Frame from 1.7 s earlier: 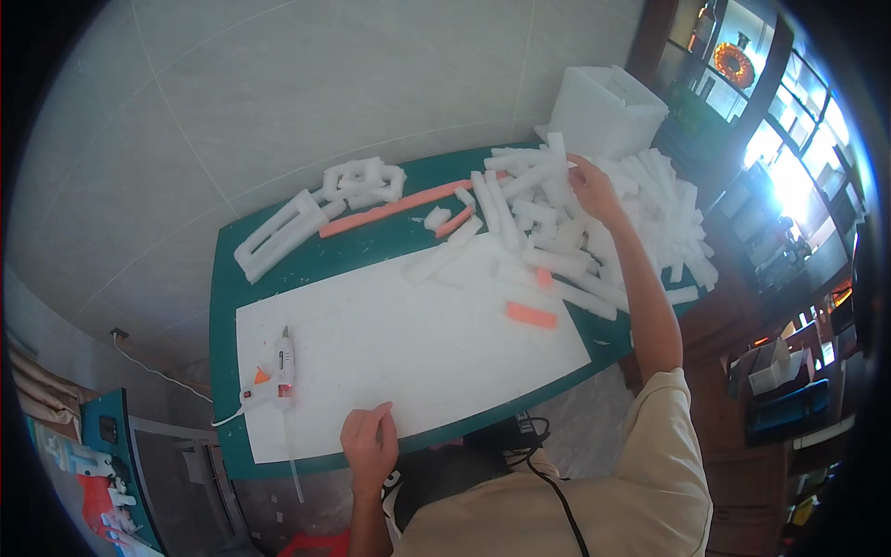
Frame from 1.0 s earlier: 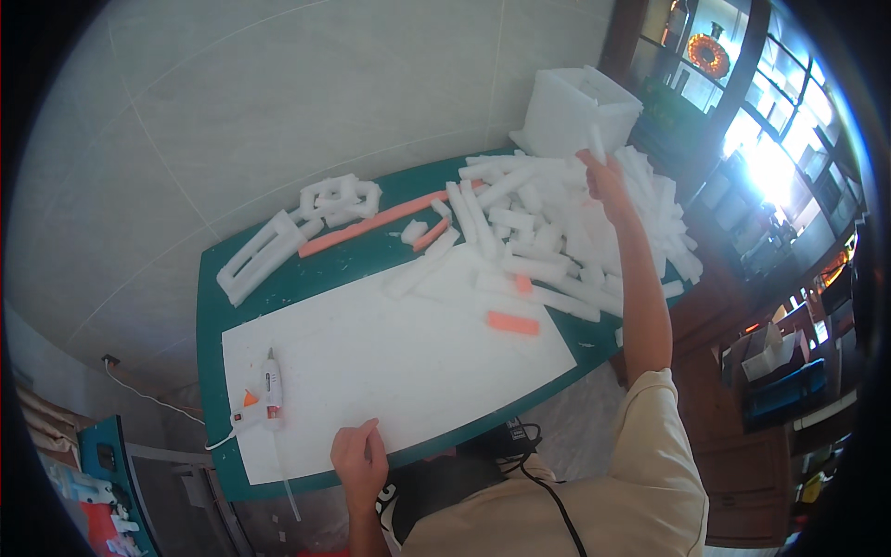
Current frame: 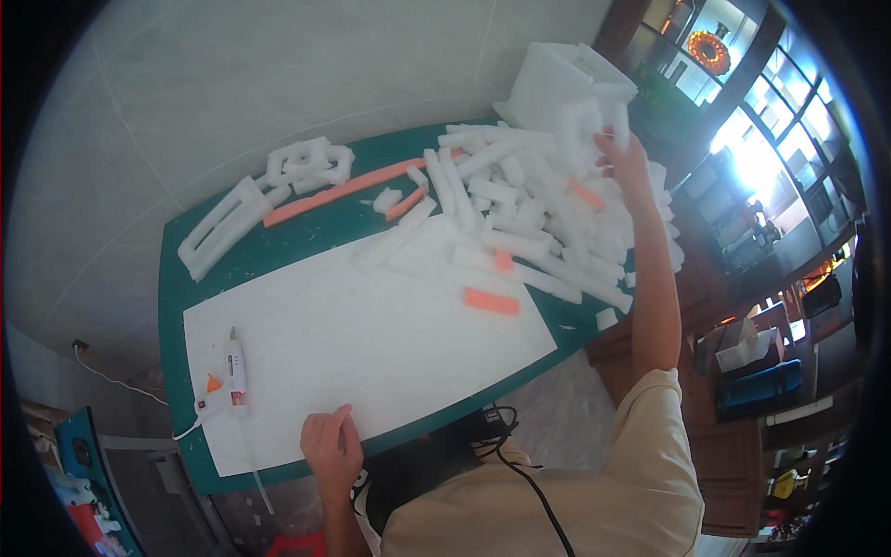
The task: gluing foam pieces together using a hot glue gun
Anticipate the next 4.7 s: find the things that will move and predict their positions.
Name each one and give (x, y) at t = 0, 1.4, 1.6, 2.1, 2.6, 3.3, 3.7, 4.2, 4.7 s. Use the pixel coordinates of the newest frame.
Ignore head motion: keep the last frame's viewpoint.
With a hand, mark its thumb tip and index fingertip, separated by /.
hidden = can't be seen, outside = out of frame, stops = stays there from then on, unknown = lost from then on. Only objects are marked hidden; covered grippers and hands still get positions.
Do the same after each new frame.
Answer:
rectangular white foam frame: (593, 131) (479, 154) stops
pair of short white foam strips: hidden (610, 265) (610, 265) (600, 266) (612, 257) (433, 309) (512, 308) (580, 257) hidden
left hand: (344, 418)/(347, 410) (342, 420)/(344, 410) (343, 419)/(346, 410) (342, 418)/(344, 410) (343, 416)/(346, 408) (407, 387)/(402, 367) (372, 410)/(371, 413) (354, 418)/(353, 423) (364, 419)/(361, 423)
right hand: (596, 136)/(603, 133) (614, 284)/(615, 265) (616, 285)/(617, 266) (602, 286)/(608, 268) (608, 278)/(617, 260) (437, 343)/(415, 317) (511, 337)/(507, 306) (587, 273)/(592, 248) (550, 255)/(551, 230)

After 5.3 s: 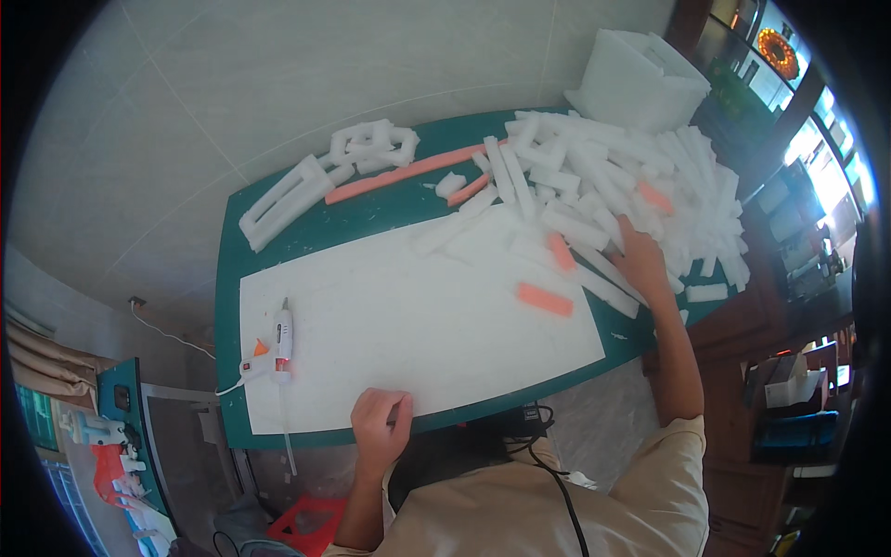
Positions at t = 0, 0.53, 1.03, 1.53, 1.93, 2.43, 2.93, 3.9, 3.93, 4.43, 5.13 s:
bundle of long white foam strips: hidden (638, 220) (503, 301) (398, 318) (421, 316) (413, 316) (403, 324) (412, 324) (415, 325) (429, 342) (425, 355)
left hand: (407, 398)/(404, 402) (388, 392)/(377, 359) (469, 342)/(429, 273) (400, 333)/(356, 280) (414, 337)/(396, 301) (415, 333)/(391, 301) (392, 327)/(381, 297) (406, 345)/(386, 313) (412, 350)/(392, 316) (429, 371)/(414, 335) (408, 373)/(401, 350)
right hand: (614, 255)/(620, 220) (662, 221)/(669, 208) (560, 323)/(570, 295) (450, 355)/(451, 335) (438, 355)/(435, 316) (427, 359)/(427, 307) (443, 366)/(427, 336) (435, 371)/(431, 334) (435, 372)/(432, 335) (433, 378)/(433, 345) (465, 362)/(447, 333)

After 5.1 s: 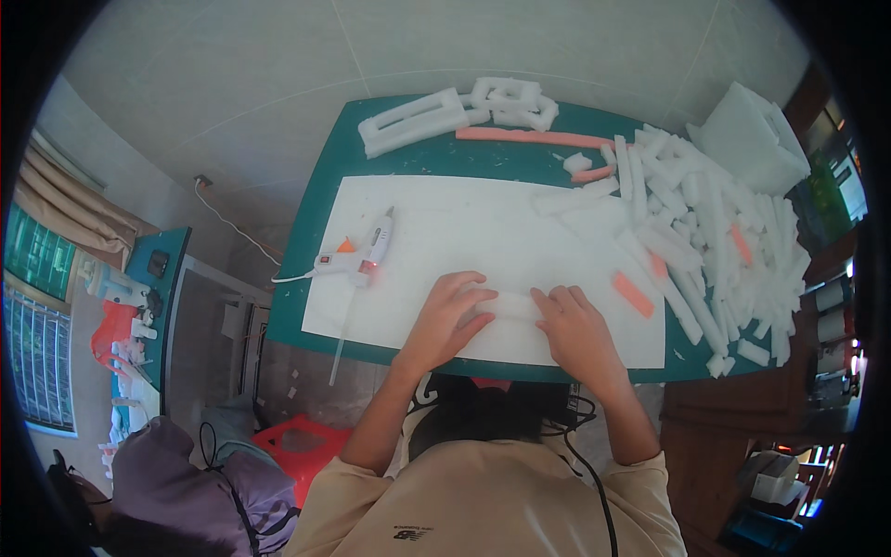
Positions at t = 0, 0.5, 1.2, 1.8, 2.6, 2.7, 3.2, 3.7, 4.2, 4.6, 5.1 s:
white hot glue gun: (373, 248) (373, 248) (373, 248) (373, 248) (373, 248) (373, 248) (373, 248) (373, 248) (370, 252) (378, 272) (425, 337)
bundle of long white foam strips: (511, 306) (502, 305) (519, 315) (517, 301) (503, 306) (507, 307) (515, 307) (517, 306) (504, 288) (500, 291) (498, 295)
left hand: (487, 319)/(492, 294) (486, 316)/(485, 283) (495, 332)/(502, 300) (488, 318)/(486, 291) (470, 319)/(468, 293) (469, 320)/(468, 298) (476, 321)/(478, 304) (382, 323)/(389, 299) (337, 278)/(351, 249) (340, 308)/(351, 272) (383, 356)/(401, 325)
right hand: (544, 327)/(539, 293) (535, 327)/(525, 290) (548, 314)/(538, 304) (547, 318)/(551, 286) (538, 325)/(540, 297) (539, 325)/(542, 296) (545, 324)/(544, 296) (538, 323)/(543, 297) (532, 304)/(537, 280) (521, 310)/(528, 286) (515, 314)/(522, 289)

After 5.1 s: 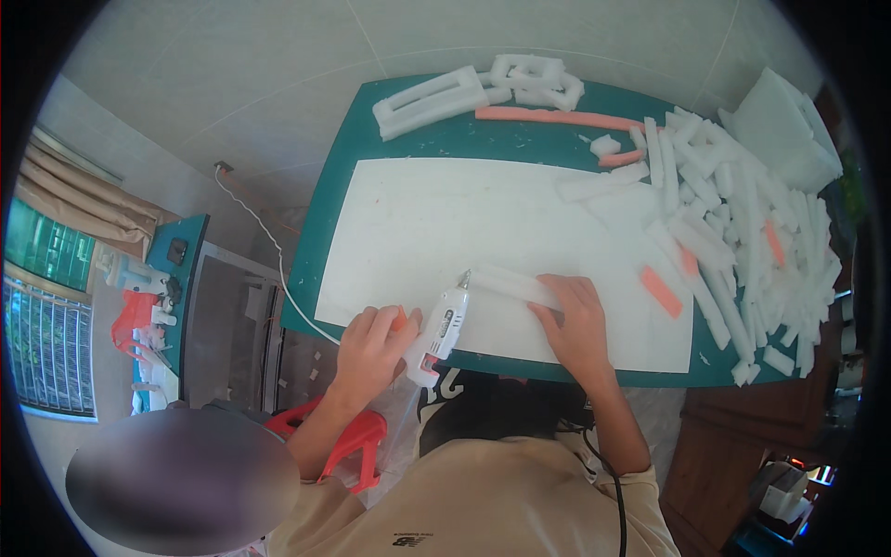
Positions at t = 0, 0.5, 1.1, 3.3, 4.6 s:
left hand: (398, 346)/(417, 315) (407, 340)/(424, 318) (407, 337)/(424, 320) (412, 337)/(423, 327) (417, 337)/(424, 330)

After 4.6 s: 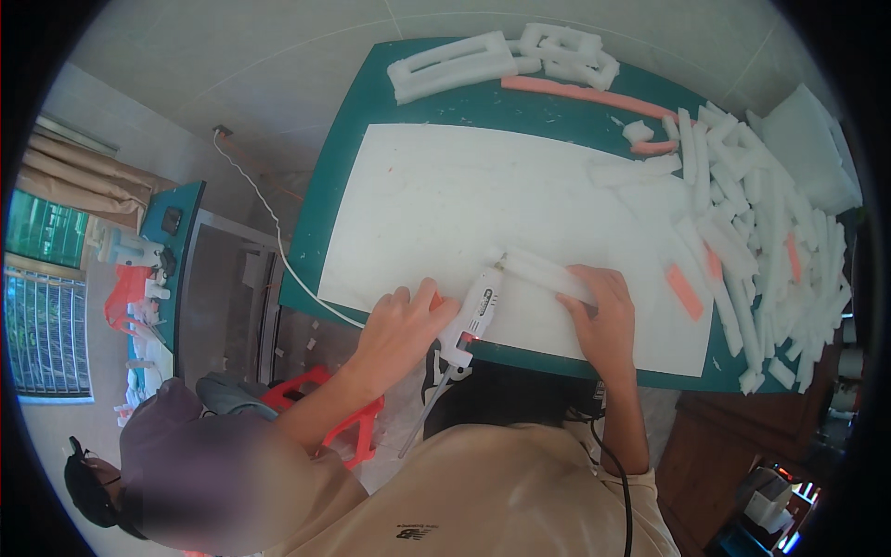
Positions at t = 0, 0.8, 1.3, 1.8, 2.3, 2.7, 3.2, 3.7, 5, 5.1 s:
left hand: (429, 319)/(437, 313) (433, 329)/(440, 320) (432, 328)/(441, 320) (435, 325)/(441, 320) (433, 325)/(439, 319) (434, 326)/(441, 319) (434, 323)/(441, 316) (433, 323)/(438, 319) (428, 339)/(445, 318) (427, 339)/(444, 320)

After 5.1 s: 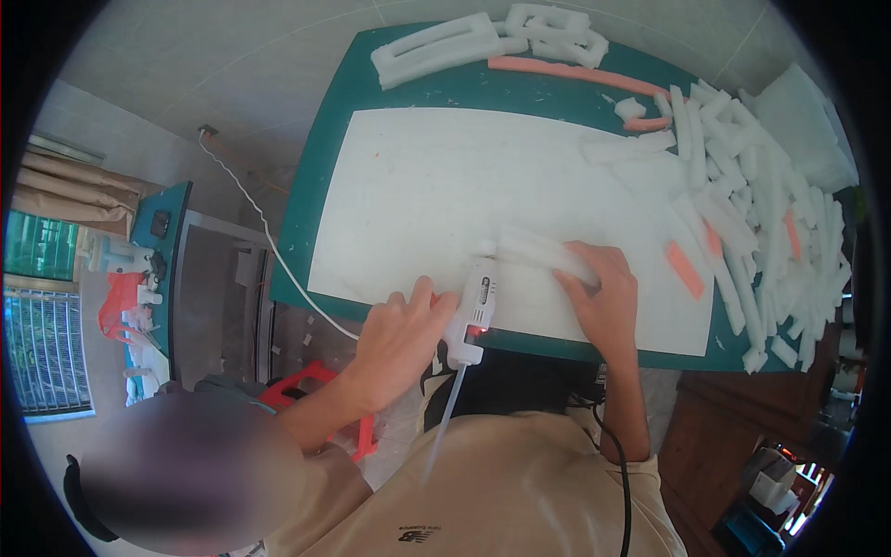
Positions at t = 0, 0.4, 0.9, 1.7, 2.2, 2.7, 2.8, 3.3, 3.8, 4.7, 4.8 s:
white hot glue gun: (476, 302) (477, 300) (447, 276) (391, 290) (397, 295) (406, 295) (407, 295) (407, 290) (442, 287) (489, 279) (489, 279)
bundle of long white foam strips: (544, 253) (544, 253) (542, 253) (555, 251) (568, 241) (557, 248) stops
left hand: (423, 328)/(440, 307) (422, 334)/(441, 303) (430, 310)/(429, 299) (382, 324)/(392, 312) (390, 328)/(400, 312) (394, 324)/(401, 308) (393, 325)/(401, 308) (395, 321)/(394, 304) (420, 315)/(424, 290) (430, 309)/(451, 283) (429, 309)/(452, 284)
right hand: (563, 275)/(573, 248) (562, 275)/(572, 248) (561, 273)/(572, 247) (568, 270)/(577, 245) (594, 264)/(597, 241) (587, 273)/(588, 237) (587, 273)/(586, 235) (590, 265)/(589, 237) (581, 269)/(575, 233) stops

